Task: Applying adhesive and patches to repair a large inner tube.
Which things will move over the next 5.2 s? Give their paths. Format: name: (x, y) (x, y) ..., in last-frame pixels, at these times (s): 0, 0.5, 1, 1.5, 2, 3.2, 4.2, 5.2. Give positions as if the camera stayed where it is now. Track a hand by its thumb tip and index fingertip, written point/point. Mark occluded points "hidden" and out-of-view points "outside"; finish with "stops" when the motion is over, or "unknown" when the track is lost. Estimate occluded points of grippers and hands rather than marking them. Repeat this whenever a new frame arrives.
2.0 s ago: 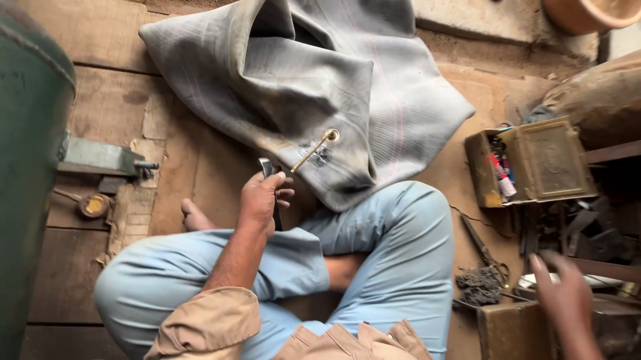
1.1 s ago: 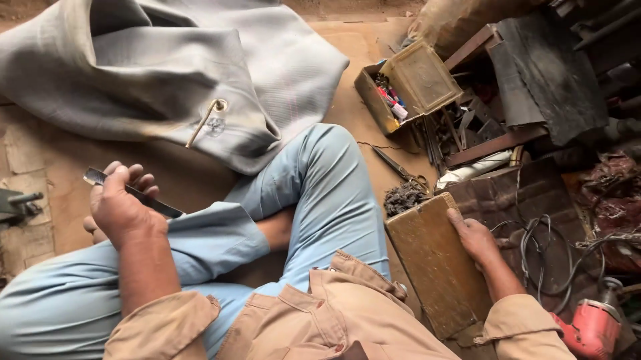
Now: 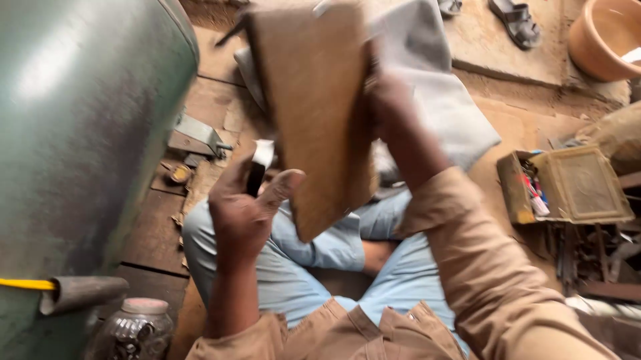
large grey inner tube: (421, 95) (381, 95) (394, 70) (393, 70) (390, 72) (372, 97) (354, 99) (370, 98)
small wooden stool: (312, 115) (259, 116) (294, 116) (283, 101) (309, 132) (281, 138) (267, 139) (291, 143)
black rubber strip with white backing: (260, 165) (224, 132) (259, 112) (254, 99) (286, 146) (288, 125) (261, 100) (249, 132)
left hand: (297, 176)/(278, 156) (253, 120)/(249, 120) (285, 105)/(279, 113) (278, 94)/(276, 105) (300, 133)/(299, 140) (303, 109)/(295, 108) (268, 102)/(257, 105) (269, 135)/(239, 133)
right hand: (389, 40)/(360, 66) (318, 130)/(324, 128) (368, 70)/(370, 69) (367, 58)/(373, 60) (352, 73)/(353, 77) (390, 192)/(391, 171) (351, 197)/(366, 185) (399, 186)/(388, 175)

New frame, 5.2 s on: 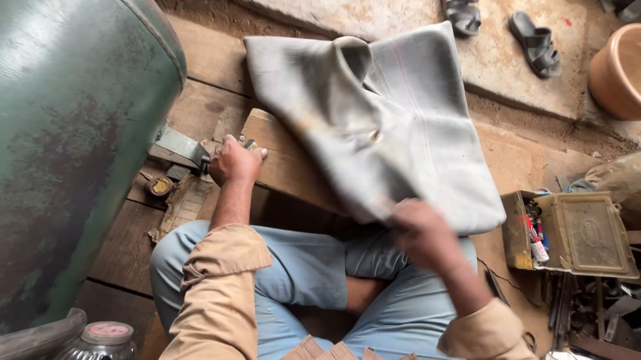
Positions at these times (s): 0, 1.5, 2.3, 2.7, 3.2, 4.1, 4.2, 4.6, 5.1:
large grey inner tube: (381, 125) (367, 130) stops
small wooden stool: (290, 162) (249, 154) stops
black rubber strip with white backing: (247, 145) (256, 134) (236, 184) hidden hidden (288, 168) (310, 184) (349, 233) (353, 247)
left hand: (268, 151)/(236, 145) (266, 131)/(259, 118) (305, 171)/(289, 147) (305, 181)/(285, 137) (307, 179)/(286, 137) (285, 177)/(285, 150) (306, 197)/(309, 170) (346, 243)/(350, 205) (361, 251)/(352, 242)
right hand: (401, 227)/(391, 214) (328, 184)/(319, 146) (334, 196)/(318, 140) (329, 175)/(324, 156) (336, 160)/(337, 156) (367, 180)/(362, 167) (369, 196)/(362, 184) (365, 233)/(356, 223) (366, 253)/(359, 250)

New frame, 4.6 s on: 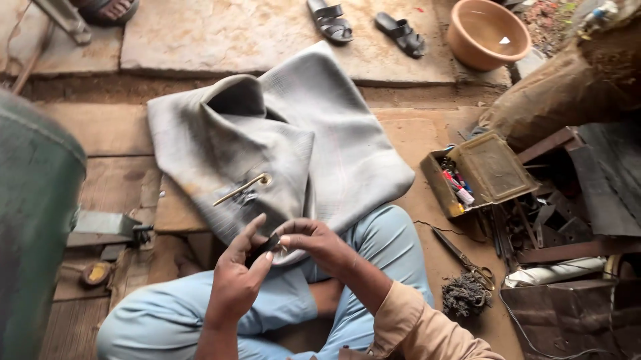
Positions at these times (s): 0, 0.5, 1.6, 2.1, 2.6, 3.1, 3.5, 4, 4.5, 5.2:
brass-handled scissors: (465, 260) (465, 260) (452, 239) (453, 205) (378, 242) (369, 236) (343, 266) (308, 269) (304, 266) (305, 263)
black rubber strip with white backing: (270, 245) (274, 257) (264, 279) (272, 288) (272, 268) (278, 260) (281, 273) (288, 253) (292, 255) (284, 252)
left hand: (270, 254)/(262, 219) (285, 257)/(276, 252) (261, 249)/(269, 256) (264, 268)/(266, 258) (263, 252)/(267, 238) (264, 257)/(261, 244) (271, 259)/(273, 246) (278, 256)/(269, 237) (282, 260)/(265, 235) (277, 261)/(260, 231)
right hand: (285, 238)/(276, 233) (290, 256)/(284, 256) (453, 250)/(465, 236) (459, 226)/(476, 215) (390, 248)/(385, 253) (394, 255)/(376, 257) (347, 314)/(356, 299) (315, 319)/(342, 288) (309, 315)/(338, 286) (316, 303)/(339, 284)

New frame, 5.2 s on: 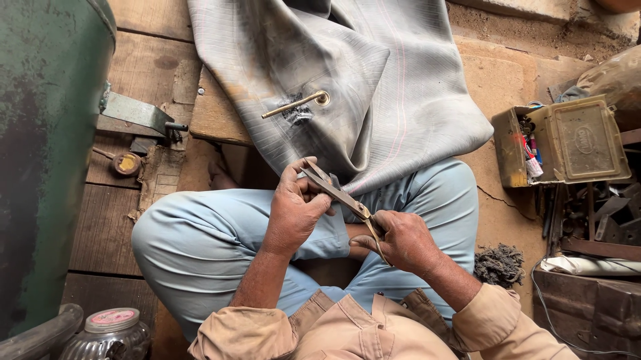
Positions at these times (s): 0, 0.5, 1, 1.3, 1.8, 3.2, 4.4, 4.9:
brass-handled scissors: (353, 205) (359, 207) (374, 163) (367, 163) stops
black rubber strip with white backing: (329, 188) (325, 191) (317, 201) (318, 221) hidden (195, 250) stops
small black rubber patch: hidden hidden (332, 196) (345, 215) hidden (334, 120) (303, 104) (306, 108)
left hand: (328, 195)/(314, 160) (329, 200)/(314, 162) (322, 205)/(303, 164) (338, 224)/(321, 173) (263, 248)/(251, 219) (341, 167)/(307, 128) (353, 163)/(315, 136) (356, 164)/(320, 144)
right hand: (354, 245)/(381, 233) (356, 253)/(382, 230) (377, 198)/(382, 180) (352, 221)/(339, 192) (374, 205)/(372, 192) (344, 120)/(345, 115) (306, 96)/(302, 95) (308, 101)/(302, 100)

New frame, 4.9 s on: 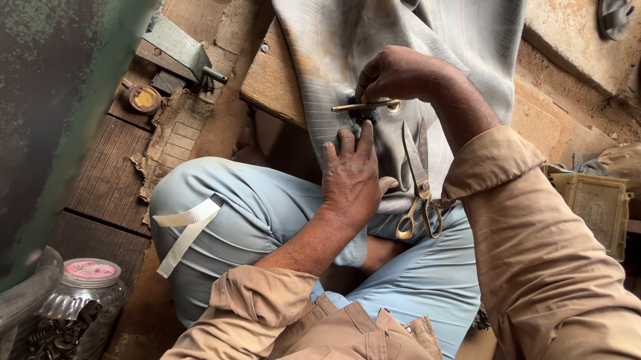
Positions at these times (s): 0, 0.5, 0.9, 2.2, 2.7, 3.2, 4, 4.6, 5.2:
brass-handled scissors: (421, 182) (421, 182) (421, 182) (421, 182) (421, 182) (421, 182) (420, 188) (434, 197) (406, 177)
left hand: (393, 186)/(362, 151) (396, 186)/(360, 137) (398, 184)/(361, 134) (387, 198)/(358, 157) (387, 195)/(358, 155) (380, 186)/(358, 152) (374, 160)/(363, 155) (344, 121)/(325, 99) (351, 130)/(342, 99)
right hand: (368, 100)/(359, 96) (367, 102)/(359, 99) (365, 103)/(357, 100) (370, 133)/(373, 118) (364, 130)/(365, 108) (361, 133)/(360, 108) (426, 152)/(431, 144) (425, 161)/(415, 154) (398, 127)/(382, 138)

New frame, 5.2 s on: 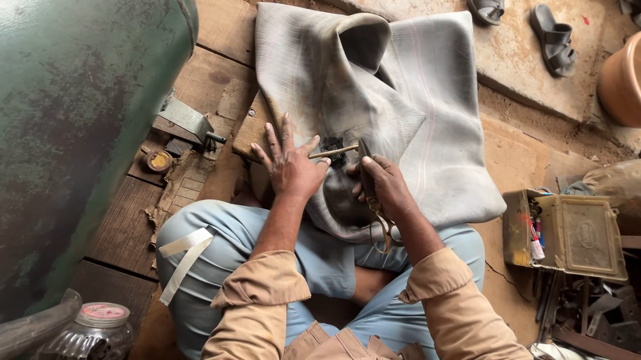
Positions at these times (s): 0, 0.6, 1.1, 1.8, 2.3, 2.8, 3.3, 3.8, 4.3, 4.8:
brass-handled scissors: (374, 195) (371, 193) (384, 180) (387, 182) (388, 177) (384, 176) (385, 175) (383, 180) (376, 177) (377, 177)
left hand: (328, 165)/(317, 140) (343, 170)/(335, 141) (341, 176)/(331, 137) (344, 177)/(330, 133) (343, 178)/(329, 134) (344, 179)/(329, 134) (343, 176)/(329, 133) (343, 177)/(329, 134) (341, 170)/(324, 126) (334, 167)/(322, 127)
right hand: (366, 157)/(355, 168) (364, 161)/(357, 173) (350, 162)/(355, 173) (353, 167)/(361, 167) (349, 166)/(358, 168) (349, 166)/(357, 174) (349, 163)/(356, 171) (348, 163)/(358, 166) (346, 160)/(354, 171) (343, 160)/(352, 167)

